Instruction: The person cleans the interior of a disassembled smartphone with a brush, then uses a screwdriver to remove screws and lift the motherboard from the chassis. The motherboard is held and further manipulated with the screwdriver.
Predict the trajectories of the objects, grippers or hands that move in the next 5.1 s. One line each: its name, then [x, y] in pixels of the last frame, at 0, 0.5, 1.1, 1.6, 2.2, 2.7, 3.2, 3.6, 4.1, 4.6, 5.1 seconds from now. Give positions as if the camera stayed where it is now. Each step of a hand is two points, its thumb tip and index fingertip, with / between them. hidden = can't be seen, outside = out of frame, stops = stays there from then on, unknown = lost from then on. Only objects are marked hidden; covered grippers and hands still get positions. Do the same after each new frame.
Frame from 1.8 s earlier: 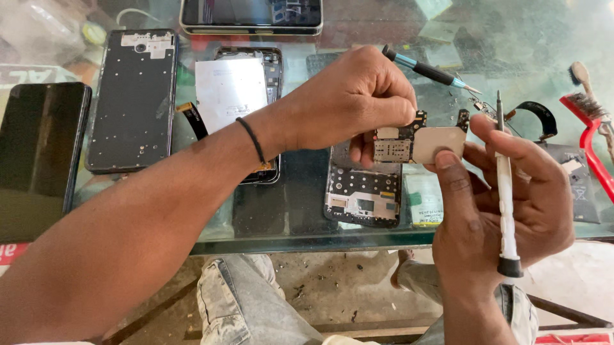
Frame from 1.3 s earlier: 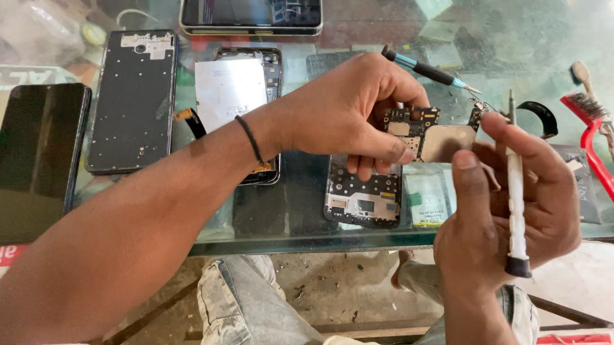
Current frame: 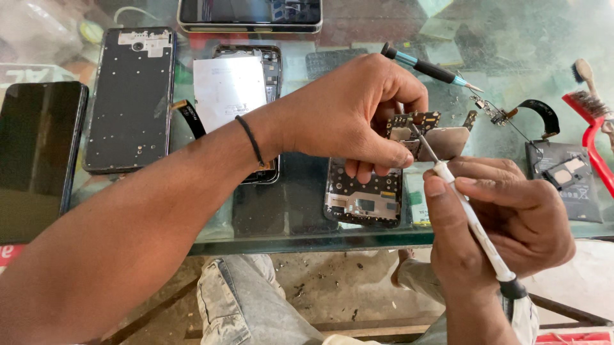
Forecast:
white screwdriver with black cap: [466, 209] [464, 206] [462, 210] [469, 216] [469, 216] [460, 211] [477, 213] stops
left hand: [406, 156]/[407, 144] [407, 155]/[404, 145] [405, 158]/[405, 120] [405, 157]/[403, 118] [405, 156]/[405, 118] [404, 157]/[403, 118] [405, 153]/[406, 114] [409, 146]/[408, 112] [407, 153]/[406, 117] stops

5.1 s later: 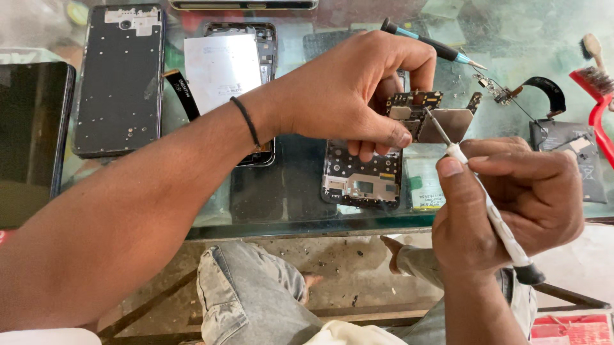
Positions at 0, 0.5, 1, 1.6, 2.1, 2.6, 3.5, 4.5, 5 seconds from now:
smartphone motherboard: [430, 120] [430, 120] [428, 117] [429, 117] [430, 118] [426, 117] [432, 116] [422, 102] [424, 76]
white screwdriver with black cap: [482, 195] [479, 194] [470, 199] [471, 194] [474, 196] [471, 195] [495, 203] [509, 222] [511, 220]
left hand: [409, 134]/[409, 99] [410, 135]/[409, 102] [414, 134]/[409, 99] [414, 136]/[409, 100] [414, 137]/[408, 100] [411, 137]/[408, 98] [415, 131]/[421, 101] [408, 77]/[425, 80] [402, 68]/[405, 65]
right hand: [454, 154]/[486, 169] [454, 156]/[486, 170] [450, 156]/[478, 174] [452, 152]/[478, 176] [455, 153]/[480, 178] [450, 150]/[473, 178] [480, 164]/[513, 182] [509, 193]/[533, 191] [510, 189]/[534, 190]

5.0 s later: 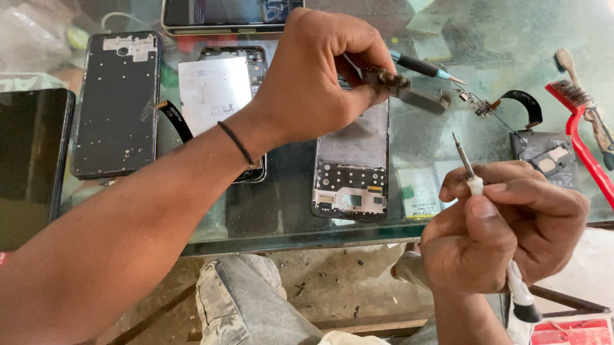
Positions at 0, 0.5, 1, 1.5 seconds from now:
smartphone motherboard: [403, 90] [365, 131] [367, 138] [366, 139]
white screwdriver with black cap: [490, 223] [494, 219] [493, 173] [422, 150]
left hand: [383, 83]/[384, 80] [363, 105]/[340, 106] [354, 113]/[335, 112] [353, 115]/[333, 110]
right hand: [488, 194]/[511, 194] [494, 190]/[519, 192] [465, 142]/[486, 132] [452, 168]/[425, 128]

